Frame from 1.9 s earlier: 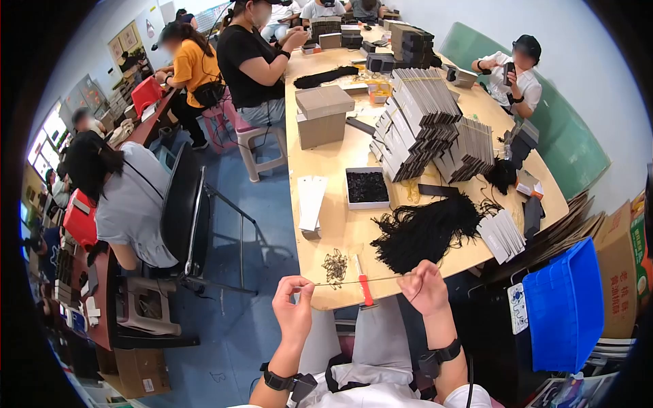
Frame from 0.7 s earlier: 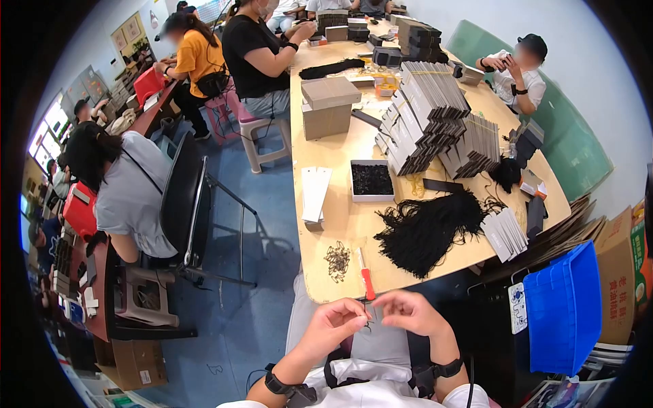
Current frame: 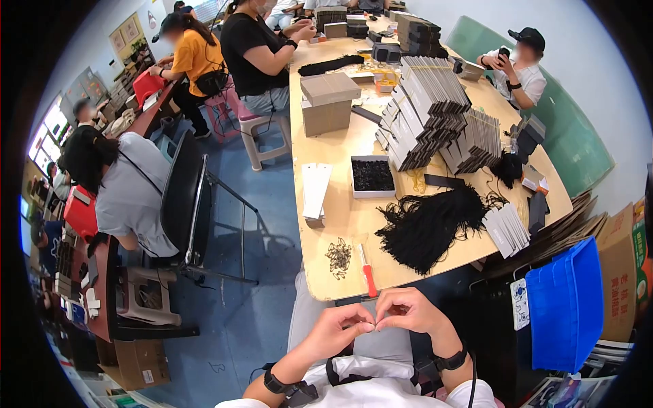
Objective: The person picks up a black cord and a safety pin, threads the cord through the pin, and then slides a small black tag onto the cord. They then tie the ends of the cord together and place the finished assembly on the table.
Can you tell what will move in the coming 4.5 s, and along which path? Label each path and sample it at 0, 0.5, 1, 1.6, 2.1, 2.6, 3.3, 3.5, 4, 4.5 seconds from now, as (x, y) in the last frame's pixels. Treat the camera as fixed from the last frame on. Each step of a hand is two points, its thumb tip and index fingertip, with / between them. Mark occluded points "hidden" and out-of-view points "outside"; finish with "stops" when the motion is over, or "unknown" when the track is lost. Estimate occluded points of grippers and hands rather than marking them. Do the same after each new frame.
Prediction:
thin black cord: (374, 325) (378, 331) (377, 334) (376, 318) (367, 307) (366, 308) (367, 310) (366, 313) (363, 309) (361, 304)
left hand: (371, 326)/(371, 323) (375, 332)/(377, 329) (376, 334)/(376, 334) (371, 318)/(372, 312) (349, 302)/(357, 309) (370, 314)/(369, 304) (369, 315)/(369, 312) (362, 316)/(365, 313) (362, 313)/(363, 309) (363, 309)/(360, 306)
right hand: (377, 328)/(380, 321) (380, 336)/(381, 327) (381, 332)/(378, 327) (379, 316)/(382, 313) (379, 305)/(380, 302) (378, 310)/(378, 305) (376, 309)/(375, 305) (373, 311)/(373, 307) (371, 311)/(374, 307) (370, 309)/(368, 303)

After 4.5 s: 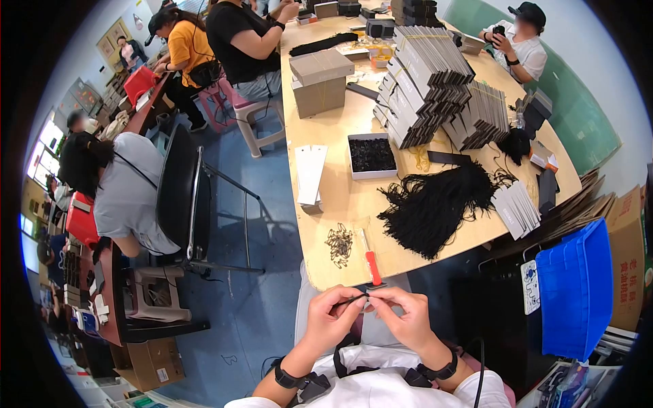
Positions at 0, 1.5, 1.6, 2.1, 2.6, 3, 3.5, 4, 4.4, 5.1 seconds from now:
thin black cord: (363, 296) (368, 306) stops
right hand: (373, 302)/(370, 295) (378, 308)/(377, 303) (378, 307)/(376, 302) (380, 309)/(380, 305) (376, 310)/(377, 305) (378, 310)/(377, 304) (378, 308)/(376, 303) (367, 311)/(365, 304) (373, 308)/(373, 304) (379, 306)/(380, 301)

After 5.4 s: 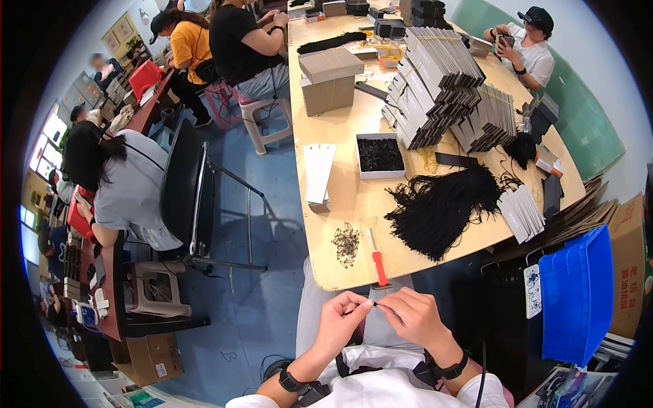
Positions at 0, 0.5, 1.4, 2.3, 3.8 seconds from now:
thin black cord: (374, 304) (375, 304) (376, 304) (377, 307) (372, 320)
left hand: (369, 301)/(370, 305) (371, 303)/(370, 306) (369, 300)/(371, 302) (370, 302)/(371, 304) (345, 318)/(348, 309)
right hand: (385, 306)/(385, 303) (385, 307)/(386, 305) (385, 308)/(386, 304) (386, 309)/(387, 305) (395, 325)/(395, 320)

